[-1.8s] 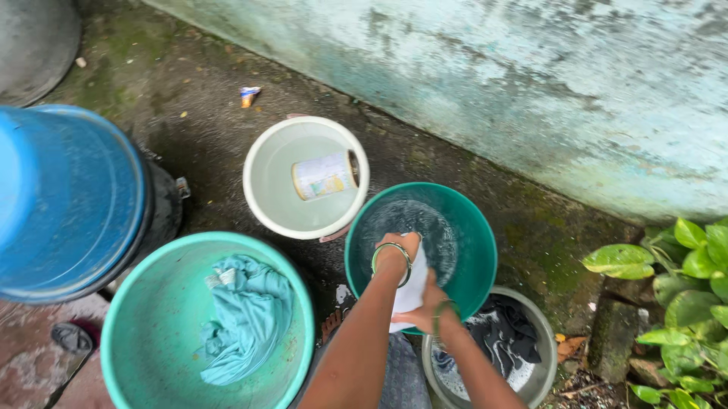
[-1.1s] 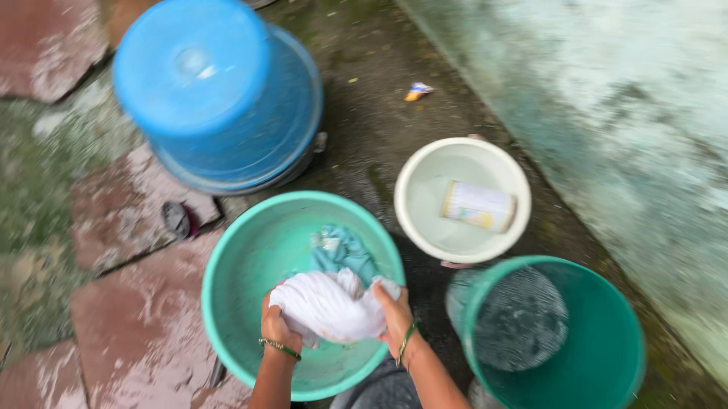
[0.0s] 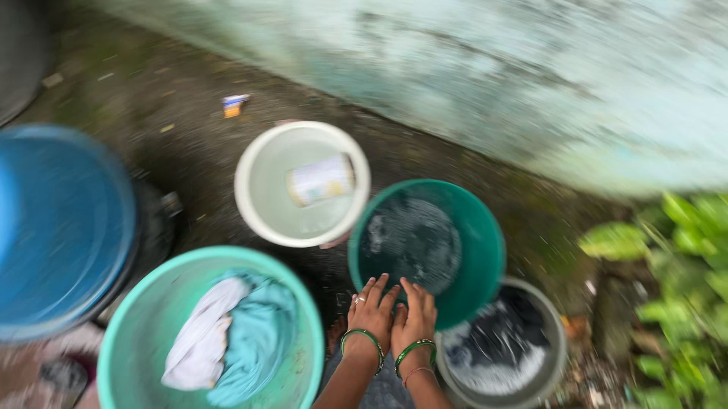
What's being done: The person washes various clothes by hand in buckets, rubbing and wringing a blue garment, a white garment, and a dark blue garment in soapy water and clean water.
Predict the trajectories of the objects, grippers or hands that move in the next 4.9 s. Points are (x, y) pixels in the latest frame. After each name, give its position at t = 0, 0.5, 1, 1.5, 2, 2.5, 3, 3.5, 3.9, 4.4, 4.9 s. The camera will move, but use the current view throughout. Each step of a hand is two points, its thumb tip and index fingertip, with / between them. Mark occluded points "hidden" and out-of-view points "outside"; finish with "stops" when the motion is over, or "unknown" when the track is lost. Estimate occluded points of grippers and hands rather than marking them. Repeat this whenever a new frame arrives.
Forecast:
blue garment: hidden hidden hidden (474, 368) (463, 330) (474, 350) (452, 318) (508, 379) outside outside outside
left hand: (397, 309)/(395, 284) (476, 380)/(489, 353) (430, 358)/(444, 338) (476, 374)/(486, 370) (463, 351)/(478, 327) (461, 337)/(468, 320) (445, 332)/(449, 326) (501, 373)/(517, 336) (507, 356)/(515, 356) outside/(529, 395) (526, 379)/(535, 401)
right hand: (403, 308)/(403, 279) (501, 384)/(518, 362) (445, 374)/(446, 356) (461, 381)/(479, 363) (456, 349)/(477, 337) (482, 364)/(479, 359) (445, 338)/(453, 335) (532, 390)/(525, 373) outside outside outside

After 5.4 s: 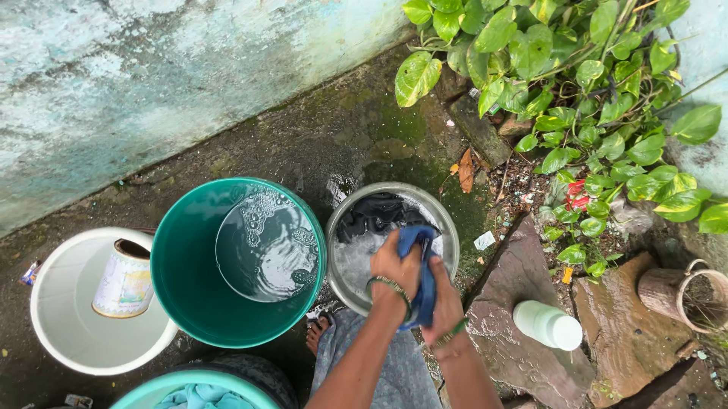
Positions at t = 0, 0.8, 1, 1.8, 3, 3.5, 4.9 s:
blue garment: (421, 276) (305, 253) (260, 264) (246, 277) (262, 267) (251, 276) (278, 221)
left hand: (416, 244)/(407, 236) (264, 248)/(280, 237) (214, 275)/(232, 273) (202, 289)/(196, 279) (191, 329)/(190, 324) (204, 316)/(202, 303) (282, 248)/(261, 238)
right hand: (437, 259)/(409, 260) (336, 255)/(343, 241) (292, 234)/(300, 238) (269, 265)/(271, 240) (325, 234)/(332, 221) (312, 255)/(294, 225) (285, 227)/(270, 218)

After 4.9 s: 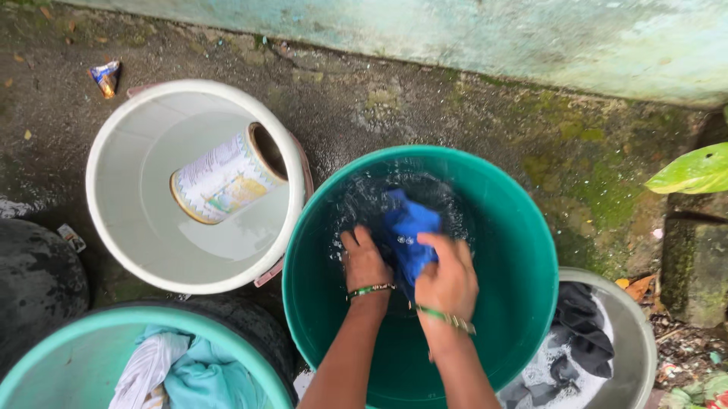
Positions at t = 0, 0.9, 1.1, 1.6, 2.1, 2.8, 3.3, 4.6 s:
blue garment: (412, 235) (415, 311) (416, 269) (391, 322) (399, 326) (391, 304) (478, 405) (439, 308)
left hand: (380, 259)/(364, 230) (395, 266)/(385, 232) (416, 299)/(403, 267) (341, 406)/(346, 305) (399, 280)/(425, 291) (399, 274)/(378, 274) unknown
right hand: (433, 263)/(422, 237) outside/(474, 407) (460, 347)/(459, 318) (472, 357)/(419, 340) (446, 391)/(394, 352) (370, 384)/(400, 328) unknown

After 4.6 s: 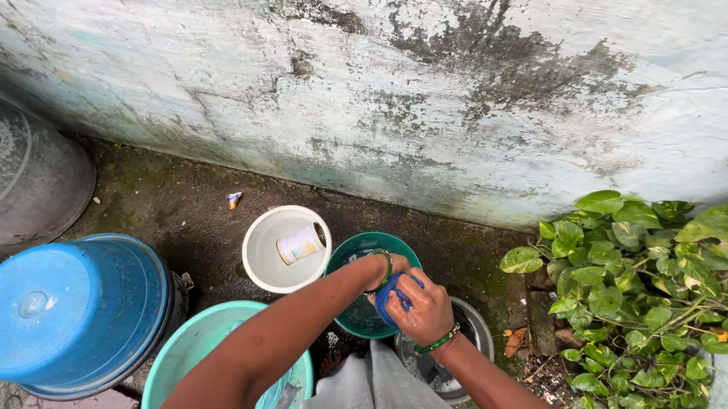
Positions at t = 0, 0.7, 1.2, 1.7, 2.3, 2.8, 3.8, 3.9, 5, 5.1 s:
blue garment: (398, 298) (377, 290) (269, 374) (232, 380) (242, 387) (242, 387) hidden hidden hidden hidden
black garment: (457, 329) (457, 329) (457, 329) (457, 329) (457, 329) (457, 329) (441, 330) (441, 327) (459, 339) (453, 338)
left hand: (411, 277)/(411, 287) (340, 279)/(337, 267) (202, 395)/(199, 401) outside (328, 366)/(325, 337) outside/(404, 394) (418, 350)/(432, 327) (415, 347)/(427, 328) (439, 345)/(453, 330) (443, 341)/(455, 321)
right hand: (392, 294)/(398, 290) (392, 271)/(383, 275) (238, 377)/(243, 358) (211, 387)/(207, 365) (375, 357)/(376, 329) outside (430, 376)/(430, 373) (431, 371)/(431, 369) (435, 370)/(456, 343) (422, 368)/(446, 338)

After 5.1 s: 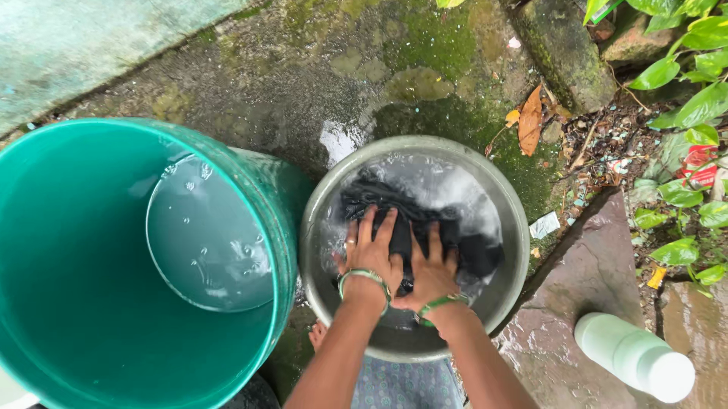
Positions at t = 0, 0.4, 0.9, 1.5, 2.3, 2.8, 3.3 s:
black garment: (412, 231) (398, 257) (405, 240) (399, 249) (421, 221) (411, 227) (401, 300)
left hand: (395, 251)/(396, 199) (386, 240)/(373, 221) (386, 293)/(367, 242) (375, 255)/(344, 231) (350, 257)/(358, 251) (388, 256)/(380, 245) (368, 255)/(359, 234)
right hand: (397, 308)/(409, 230) (419, 254)/(423, 247) (431, 264)/(433, 232) (432, 244)/(429, 230) (443, 265)/(469, 220) (424, 295)/(424, 254) (404, 269)/(402, 239)

